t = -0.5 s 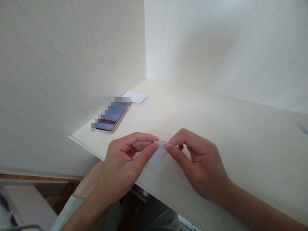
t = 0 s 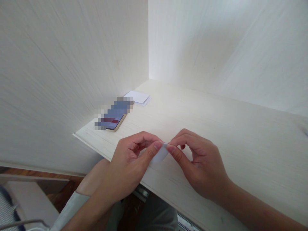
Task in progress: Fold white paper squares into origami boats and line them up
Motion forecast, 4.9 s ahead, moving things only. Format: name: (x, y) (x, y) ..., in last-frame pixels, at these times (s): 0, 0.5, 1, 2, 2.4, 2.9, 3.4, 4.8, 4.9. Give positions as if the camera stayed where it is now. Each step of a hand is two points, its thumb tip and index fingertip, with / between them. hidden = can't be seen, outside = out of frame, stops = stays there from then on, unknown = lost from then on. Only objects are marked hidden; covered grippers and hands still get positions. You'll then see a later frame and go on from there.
folded white paper: (161, 153) (161, 155) (162, 159) (162, 141) (159, 147) (159, 138) (161, 145) (172, 136) (174, 139)
left hand: (164, 142)/(164, 147) (163, 143)/(164, 151) (168, 143)/(166, 151) (166, 131)/(163, 134) (175, 136)/(172, 142) (178, 143)/(174, 144) (162, 127)/(158, 128) (171, 128)/(165, 137) (170, 127)/(166, 138)
right hand: (168, 145)/(169, 154) (166, 148)/(166, 156) (166, 147)/(167, 155) (167, 145)/(165, 158) (165, 149)/(166, 163) (167, 145)/(176, 160) (166, 148)/(175, 163) (172, 130)/(174, 137) (174, 130)/(176, 138)

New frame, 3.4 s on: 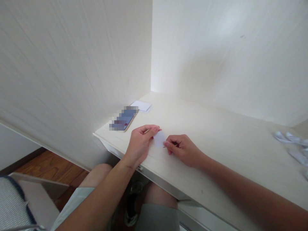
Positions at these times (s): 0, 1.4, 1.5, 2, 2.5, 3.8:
folded white paper: (160, 139) (168, 133) (169, 135) (167, 137) (170, 134) (165, 144)
left hand: (160, 125)/(158, 127) (167, 126)/(163, 134) (166, 125)/(164, 134) (165, 131)/(167, 129) (173, 137)/(174, 128) (160, 137)/(164, 133)
right hand: (164, 142)/(170, 153) (167, 129)/(169, 135) (169, 129)/(171, 135) (168, 133)/(169, 139) (172, 135)/(168, 136) (171, 138)/(164, 138)

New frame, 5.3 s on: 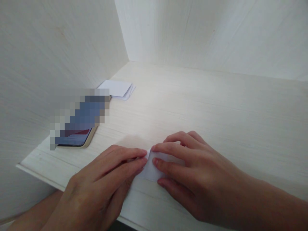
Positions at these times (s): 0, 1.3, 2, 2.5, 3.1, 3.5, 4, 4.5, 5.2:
folded white paper: (152, 166) (150, 168) (149, 168) (149, 168) (151, 168) (140, 168) (151, 170) (162, 172) (164, 176)
left hand: (132, 170)/(149, 162) (134, 169)/(152, 160) (137, 166)/(152, 161) (138, 164)/(152, 161) (140, 170)/(153, 162) (113, 210)/(138, 190) (148, 190)/(153, 168) (166, 205)/(162, 178) (171, 217)/(169, 190)
right hand: (159, 177)/(152, 170) (161, 174)/(156, 172) (161, 174)/(156, 171) (159, 174)/(152, 167) (161, 174)/(154, 166) (162, 170)/(151, 162) (164, 160)/(156, 147) (165, 157)/(162, 137) (162, 162)/(163, 160)

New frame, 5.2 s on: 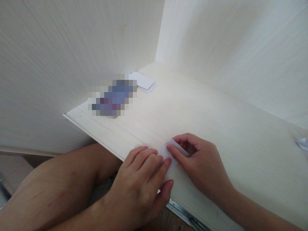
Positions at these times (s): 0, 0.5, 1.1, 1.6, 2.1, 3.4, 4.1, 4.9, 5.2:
folded white paper: (169, 154) (159, 152) (157, 154) (157, 152) (157, 149) (156, 150) (160, 155) (164, 158) (162, 149)
left hand: (170, 177)/(172, 162) (159, 168)/(166, 160) (150, 160)/(161, 155) (149, 165)/(159, 156) (152, 163)/(162, 156) (150, 164)/(162, 156) (154, 166)/(159, 155) (170, 145)/(169, 133) (179, 135)/(175, 129)
right hand: (169, 145)/(170, 144) (172, 159)/(163, 154) (169, 157)/(161, 159) (166, 155)/(158, 159) (167, 154)/(158, 158) (164, 161)/(156, 153) (166, 161)/(158, 141) (179, 192)/(173, 161) (180, 197)/(173, 168)

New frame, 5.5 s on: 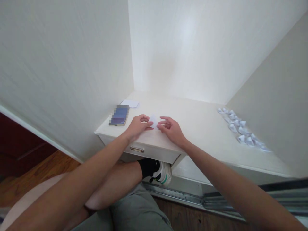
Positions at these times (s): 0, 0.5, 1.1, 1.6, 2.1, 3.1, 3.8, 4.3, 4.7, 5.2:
left hand: (155, 122)/(150, 121) (152, 122)/(145, 116) (151, 120)/(147, 114) (152, 120)/(147, 115) (152, 121)/(149, 118) (153, 123)/(152, 120) (152, 119)/(148, 113) (152, 120)/(148, 115) (151, 120)/(145, 116) (146, 117)/(141, 114)
right hand: (159, 124)/(159, 117) (154, 119)/(153, 116) (154, 121)/(151, 117) (154, 121)/(154, 118) (153, 120)/(151, 120) (154, 122)/(151, 122) (153, 120)/(155, 117) (152, 121)/(153, 120) (153, 121)/(153, 119) (153, 118)/(159, 119)

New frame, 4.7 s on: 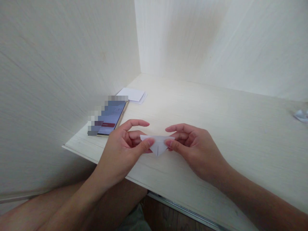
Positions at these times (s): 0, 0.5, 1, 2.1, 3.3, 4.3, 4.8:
folded white paper: (158, 144) (157, 139) (158, 135) (158, 137) (157, 136) (158, 141) (157, 143)
left hand: (159, 138)/(149, 124) (150, 130)/(141, 118) (149, 131)/(139, 124) (156, 139)/(155, 130) (145, 129)/(141, 127) (153, 141)/(156, 136) (157, 144)/(159, 140)
right hand: (164, 139)/(165, 133) (164, 134)/(179, 135) (168, 131)/(176, 136) (166, 140)/(163, 139) (167, 137)/(167, 140) (164, 142)/(161, 140) (164, 144)/(158, 142)

